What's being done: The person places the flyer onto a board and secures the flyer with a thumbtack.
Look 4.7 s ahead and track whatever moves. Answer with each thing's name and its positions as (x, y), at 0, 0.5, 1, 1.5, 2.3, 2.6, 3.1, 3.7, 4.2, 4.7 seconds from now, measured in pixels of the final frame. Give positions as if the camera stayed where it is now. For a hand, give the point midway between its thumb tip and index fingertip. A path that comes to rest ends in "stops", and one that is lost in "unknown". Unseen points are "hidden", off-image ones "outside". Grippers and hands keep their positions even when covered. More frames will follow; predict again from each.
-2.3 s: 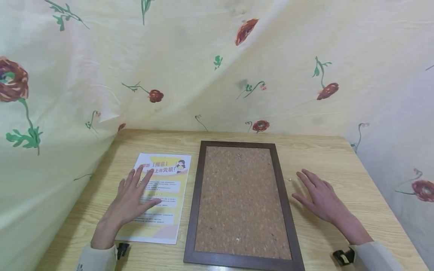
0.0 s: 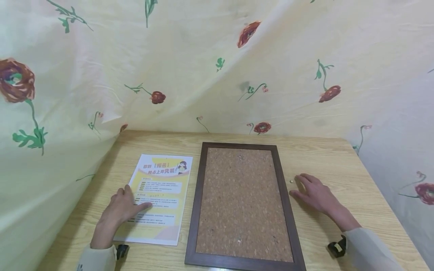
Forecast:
yellow and white paper flyer: (157, 197) (157, 197) (157, 197) (157, 197) (156, 196) (158, 196) (156, 197) (153, 197) (151, 197) (148, 191)
left hand: (146, 196) (141, 202) (142, 202) (142, 201) (137, 200) (132, 199) (130, 197) (129, 197) (128, 194) (126, 190)

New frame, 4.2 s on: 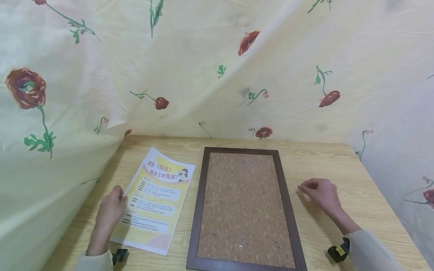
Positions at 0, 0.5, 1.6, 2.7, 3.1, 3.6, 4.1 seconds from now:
yellow and white paper flyer: (153, 200) (151, 195) (149, 188) (153, 183) (161, 183) (168, 184) (173, 185)
small metal thumbtack: (298, 187) (298, 187) (303, 185) (308, 180) (309, 177) (309, 174) (304, 168)
left hand: (131, 197) (129, 193) (126, 190) (128, 187) (138, 187) (145, 187) (150, 185)
right hand: (308, 188) (307, 187) (311, 185) (316, 180) (317, 178) (317, 174) (312, 168)

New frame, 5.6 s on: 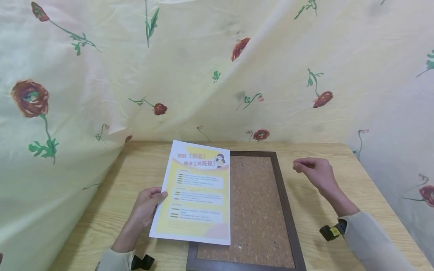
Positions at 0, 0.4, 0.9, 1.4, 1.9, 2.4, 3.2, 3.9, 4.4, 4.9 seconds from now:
yellow and white paper flyer: (196, 192) (202, 194) (207, 196) (213, 197) (221, 200) (224, 202) (230, 203) (235, 204) (238, 204) (241, 203)
small metal thumbtack: (294, 163) (293, 162) (289, 161) (285, 161) (286, 161) (285, 160) (284, 159) (279, 156) (279, 156) (277, 153)
left hand: (175, 191) (181, 193) (186, 195) (193, 195) (201, 197) (205, 197) (212, 196) (216, 197) (220, 197) (223, 198)
right hand: (302, 163) (301, 162) (298, 161) (294, 162) (295, 161) (294, 160) (292, 158) (288, 156) (288, 156) (285, 154)

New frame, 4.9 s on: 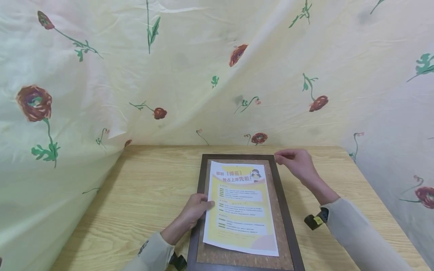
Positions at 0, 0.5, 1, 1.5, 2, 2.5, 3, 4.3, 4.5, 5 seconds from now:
small metal thumbtack: (275, 156) (269, 154) (267, 153) (264, 151) (262, 151) (260, 150) (256, 150) (242, 154) stops
left hand: (222, 201) (223, 202) (219, 202) (214, 201) (222, 218) (230, 229) (232, 235) stops
right hand: (283, 156) (278, 154) (275, 153) (272, 152) (270, 151) (268, 150) (264, 149) (250, 152) stops

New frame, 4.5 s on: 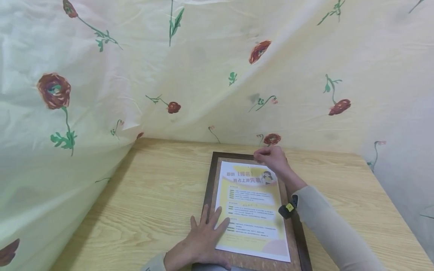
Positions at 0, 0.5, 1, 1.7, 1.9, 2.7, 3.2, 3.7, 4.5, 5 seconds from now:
small metal thumbtack: (254, 155) (254, 157) (251, 159) (248, 162) (248, 163) stops
right hand: (263, 155) (262, 157) (260, 158) (257, 161) (256, 161) stops

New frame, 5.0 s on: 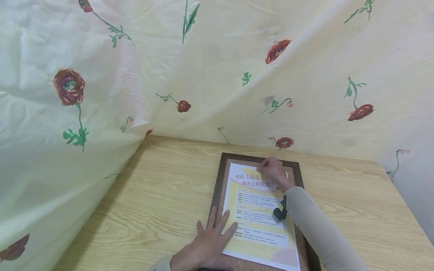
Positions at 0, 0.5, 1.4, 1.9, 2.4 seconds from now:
right hand: (265, 168) (265, 168) (271, 166) (276, 167) (278, 168)

